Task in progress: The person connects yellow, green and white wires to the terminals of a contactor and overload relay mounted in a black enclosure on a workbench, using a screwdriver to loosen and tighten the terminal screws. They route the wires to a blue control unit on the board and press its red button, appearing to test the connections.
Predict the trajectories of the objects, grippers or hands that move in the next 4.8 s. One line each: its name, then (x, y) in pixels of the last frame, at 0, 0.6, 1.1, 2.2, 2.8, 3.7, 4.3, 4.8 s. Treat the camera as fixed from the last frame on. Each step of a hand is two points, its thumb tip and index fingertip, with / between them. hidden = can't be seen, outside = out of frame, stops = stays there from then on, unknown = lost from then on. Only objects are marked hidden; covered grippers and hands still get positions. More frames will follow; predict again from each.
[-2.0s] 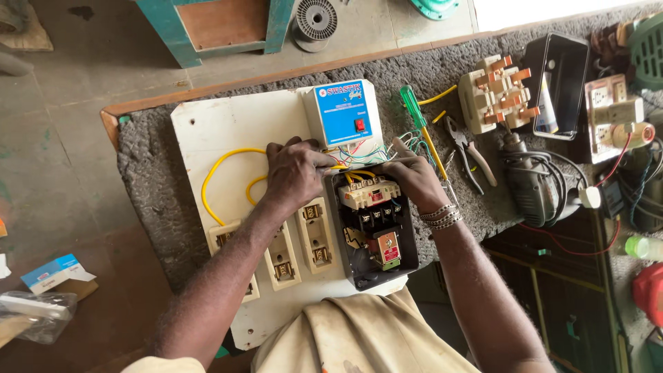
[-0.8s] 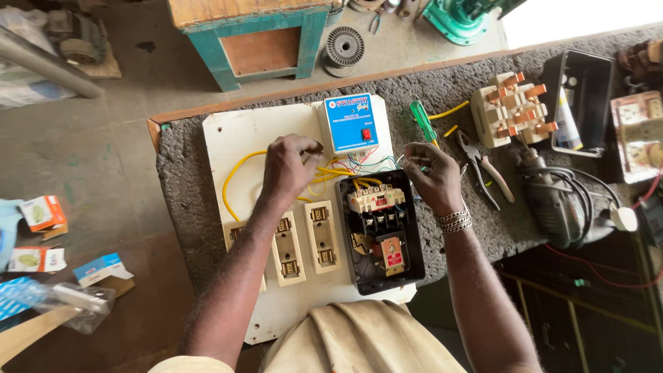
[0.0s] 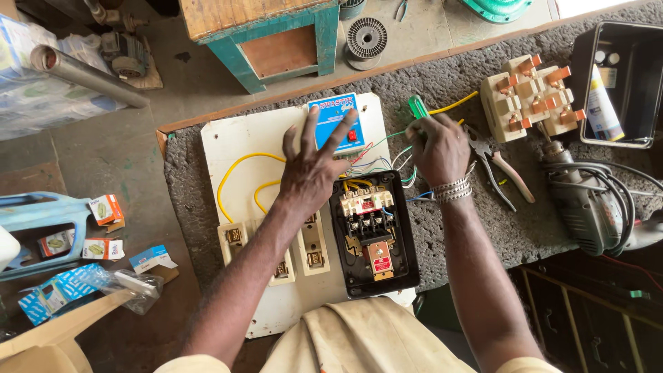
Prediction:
thin blue wire: (421, 196) (383, 180) (329, 158) (385, 188) (388, 185) (393, 212) (398, 213) (398, 208)
thin green wire: (392, 136) (398, 138) (415, 136) (404, 137) stops
left hand: (335, 164)/(348, 167) (366, 175)/(355, 172) (406, 170)/(427, 164) (378, 223)/(390, 195) (383, 211)/(374, 208) (388, 230)/(383, 225) (392, 234)/(385, 230) (390, 228)/(382, 225)
right hand: (410, 127)/(414, 129) (421, 131)/(426, 127) (432, 132)/(434, 125) (391, 212)/(392, 202) (408, 199)/(411, 191) (445, 219)/(423, 205) (425, 210)/(413, 205) (419, 213)/(414, 201)

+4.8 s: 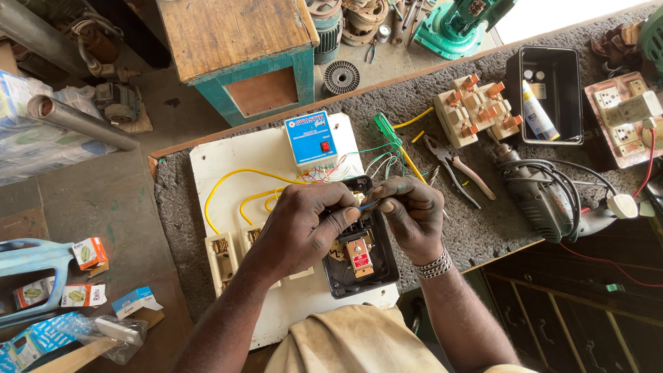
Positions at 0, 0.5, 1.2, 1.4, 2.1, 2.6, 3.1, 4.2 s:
thin blue wire: (368, 205) (368, 206) (360, 194) (338, 179) (290, 148) (306, 156) (316, 156) (304, 158)
left hand: (356, 212)/(350, 211) (358, 211)/(351, 212) (360, 203)/(358, 193) (339, 174)/(337, 168) (311, 186)/(304, 181) (315, 199)/(305, 194) (315, 197)/(308, 196) (317, 193)/(309, 193)
right hand: (383, 203)/(379, 194) (381, 196)/(377, 192) (391, 188)/(382, 186) (432, 146)/(425, 142) (340, 183)/(333, 176) (349, 187)/(335, 182) (356, 190)/(341, 182) (339, 186)/(325, 183)

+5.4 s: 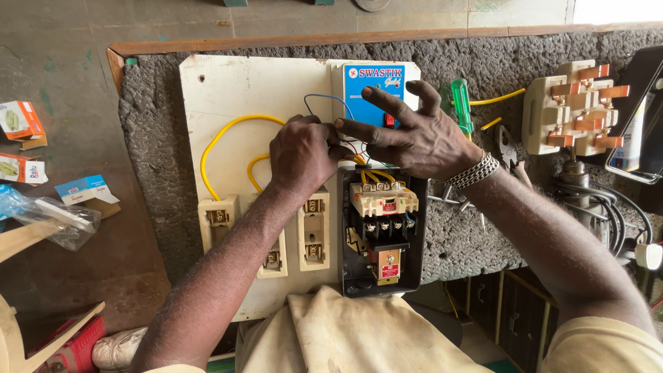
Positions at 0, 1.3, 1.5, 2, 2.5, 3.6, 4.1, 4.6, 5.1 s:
green-handled screwdriver with yellow shaft: (465, 122) (465, 122) (465, 122) (465, 122) (473, 169) (263, 206) (263, 204) (344, 258) (253, 199)
left hand: (349, 149)/(334, 145) (341, 145)/(327, 140) (340, 141)/(330, 132) (342, 142)/(331, 137) (344, 137)/(333, 130) (274, 211)/(295, 176) (286, 203)/(299, 167) (354, 212)/(343, 195) (268, 197)/(283, 177)
right hand: (373, 156)/(343, 146) (372, 161)/(344, 160) (363, 160)/(336, 161) (386, 184)/(359, 183) (462, 112)/(471, 110) (450, 162)/(456, 155) (410, 166)/(414, 157) (401, 163)/(395, 156) (392, 160)/(389, 153)

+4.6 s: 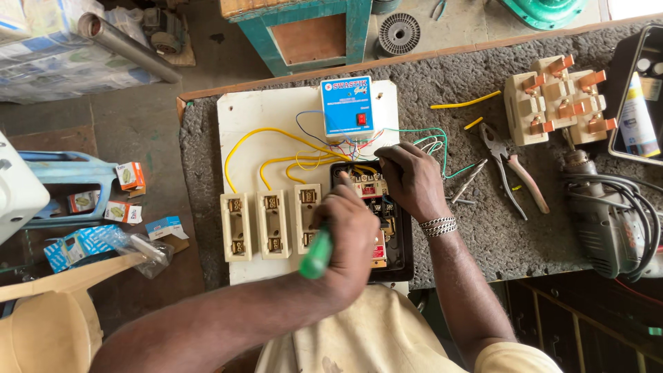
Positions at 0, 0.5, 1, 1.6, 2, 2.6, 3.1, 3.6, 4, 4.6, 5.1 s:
green-handled screwdriver with yellow shaft: (326, 233) (265, 196) (281, 173) (273, 187) (265, 147) (259, 155) stops
left hand: (333, 192)/(325, 180) (277, 195)/(290, 180) (296, 173)/(302, 165) (291, 187)/(296, 176) (262, 156)/(266, 141) (309, 162)/(307, 149) (341, 149)/(343, 143) (332, 139)/(334, 149) (331, 152)/(331, 166) (347, 151)/(345, 167) (345, 160)/(344, 162)
right hand: (383, 160)/(379, 155) (379, 160)/(379, 156) (379, 167)/(376, 163) (376, 168)/(370, 161) (374, 175)/(366, 171) (376, 163)/(372, 157) (373, 182)/(365, 178) (373, 171)/(370, 165) (376, 176)/(370, 167) (374, 173)/(373, 166) (380, 172)/(380, 168)

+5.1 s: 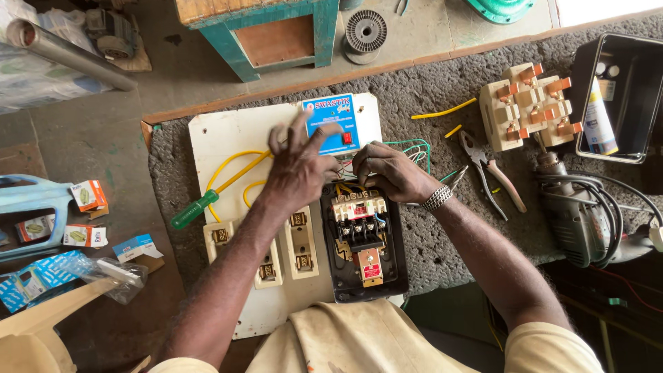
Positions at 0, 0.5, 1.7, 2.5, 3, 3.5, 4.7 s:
thin white wire: (408, 151) (394, 154) (400, 156) (390, 164) (391, 165) (384, 170) (388, 167)
left hand: (330, 175)/(329, 177) (324, 167)/(340, 177) (378, 179)/(375, 175) (365, 179)/(363, 177) (366, 179)/(363, 177) (369, 178)/(366, 176) (373, 181)/(369, 176)
right hand: (366, 185)/(366, 181) (371, 186)/(374, 181) (391, 182)/(398, 165) (381, 179)/(383, 169) (381, 177)/(383, 171) (384, 182)/(383, 174) (379, 179)/(384, 179)

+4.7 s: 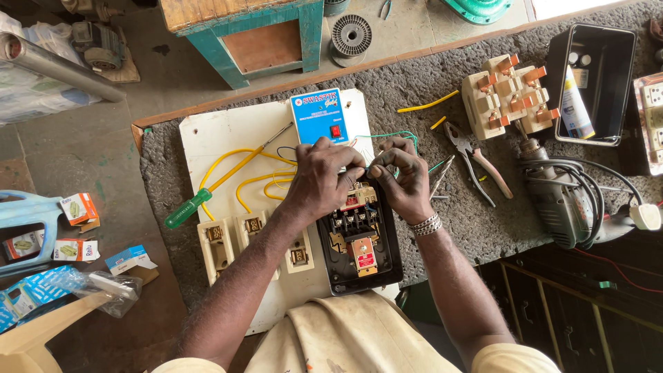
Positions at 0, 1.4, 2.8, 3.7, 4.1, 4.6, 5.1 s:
left hand: (362, 173)/(358, 168) (351, 175)/(347, 180) (355, 185)/(349, 187) (359, 184)/(347, 189) (363, 182)/(354, 186) stops
right hand: (368, 171)/(373, 171) (379, 193)/(363, 190) (377, 199)/(361, 190) (382, 193)/(366, 191) (388, 190)/(370, 189) (383, 192)/(370, 189) (382, 192)/(370, 189)

